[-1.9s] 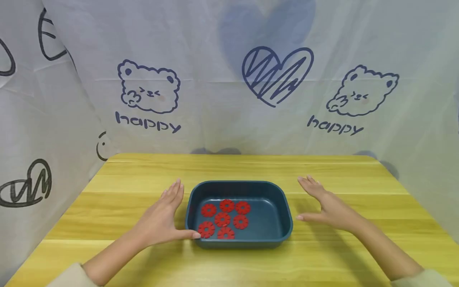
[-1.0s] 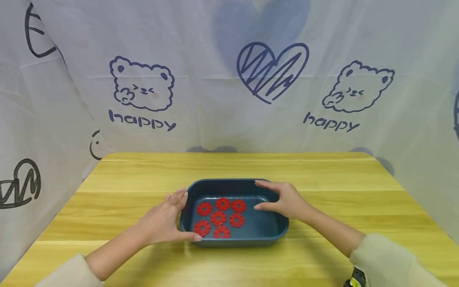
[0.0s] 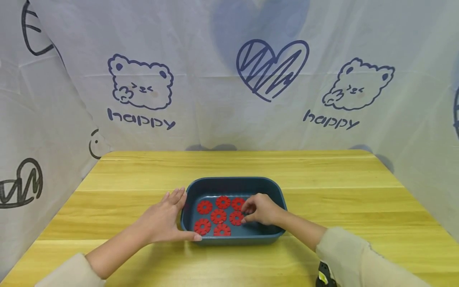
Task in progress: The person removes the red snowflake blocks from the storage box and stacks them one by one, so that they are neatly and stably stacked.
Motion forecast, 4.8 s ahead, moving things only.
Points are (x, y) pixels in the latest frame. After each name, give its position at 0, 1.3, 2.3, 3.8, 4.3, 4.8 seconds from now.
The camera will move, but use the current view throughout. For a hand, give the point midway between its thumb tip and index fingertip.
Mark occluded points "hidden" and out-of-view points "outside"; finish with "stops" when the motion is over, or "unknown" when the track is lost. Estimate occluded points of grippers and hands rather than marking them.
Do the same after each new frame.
red snowflake block: (237, 218) (238, 217) (241, 198) (283, 189) (299, 193) (308, 201)
right hand: (240, 213) (241, 213) (243, 196) (284, 191) (300, 194) (308, 202)

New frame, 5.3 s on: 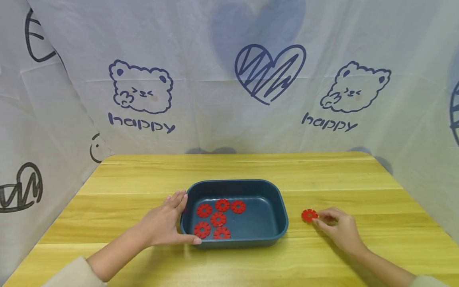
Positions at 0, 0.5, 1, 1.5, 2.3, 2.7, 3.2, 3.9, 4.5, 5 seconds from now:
right hand: (309, 215) (308, 217) (310, 218) (303, 193) (273, 180) (254, 183) (240, 190) (239, 201) (241, 204) (241, 205)

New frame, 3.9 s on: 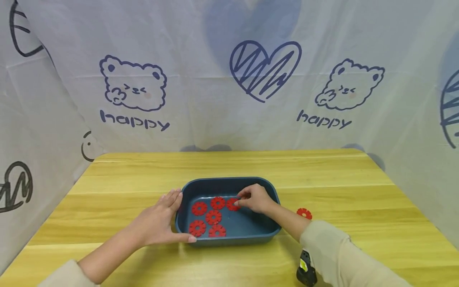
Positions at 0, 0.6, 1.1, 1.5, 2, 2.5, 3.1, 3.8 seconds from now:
red snowflake block: (233, 205) (233, 204) (234, 205) (234, 205) (234, 205) (237, 197) (245, 190) (258, 192)
right hand: (235, 199) (237, 202) (236, 203) (238, 204) (236, 202) (239, 195) (247, 190) (262, 193)

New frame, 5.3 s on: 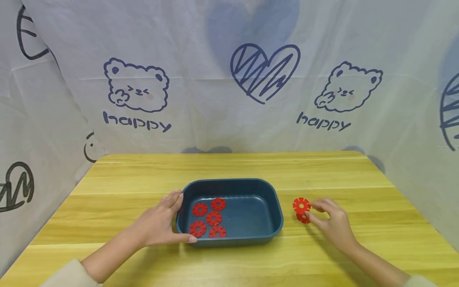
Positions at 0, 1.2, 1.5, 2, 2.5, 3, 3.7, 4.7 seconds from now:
red snowflake block: (301, 206) (306, 214) stops
right hand: (302, 207) (307, 213) (306, 213) (305, 214) (304, 215) (305, 215) (305, 212) (282, 182)

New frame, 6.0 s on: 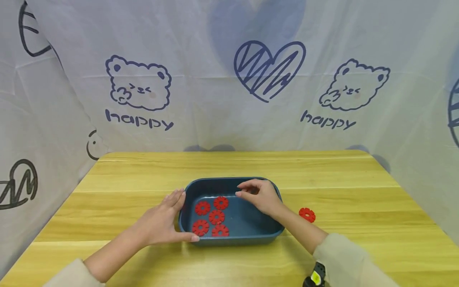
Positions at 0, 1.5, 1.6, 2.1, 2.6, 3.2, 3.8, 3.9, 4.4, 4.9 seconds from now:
red snowflake block: (221, 203) (221, 203) (221, 203) (225, 204) (231, 205) (237, 200) (249, 198) (252, 197) (266, 193) (278, 195)
right hand: (236, 190) (225, 200) (225, 200) (227, 201) (234, 200) (239, 198) (252, 198) (255, 196) (268, 194) (280, 196)

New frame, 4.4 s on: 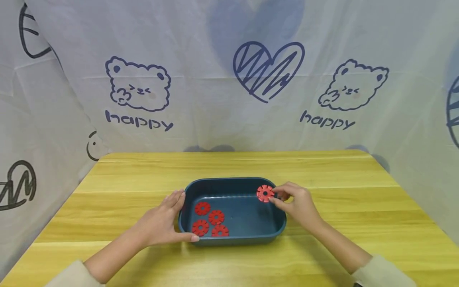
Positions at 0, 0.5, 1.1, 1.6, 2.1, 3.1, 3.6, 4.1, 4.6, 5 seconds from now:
red snowflake block: (265, 193) (278, 195) (298, 201) (307, 211) (307, 213) stops
right hand: (268, 195) (279, 196) (299, 203) (307, 211) (308, 213) (307, 215) (307, 215) (309, 200) (286, 180) (265, 178)

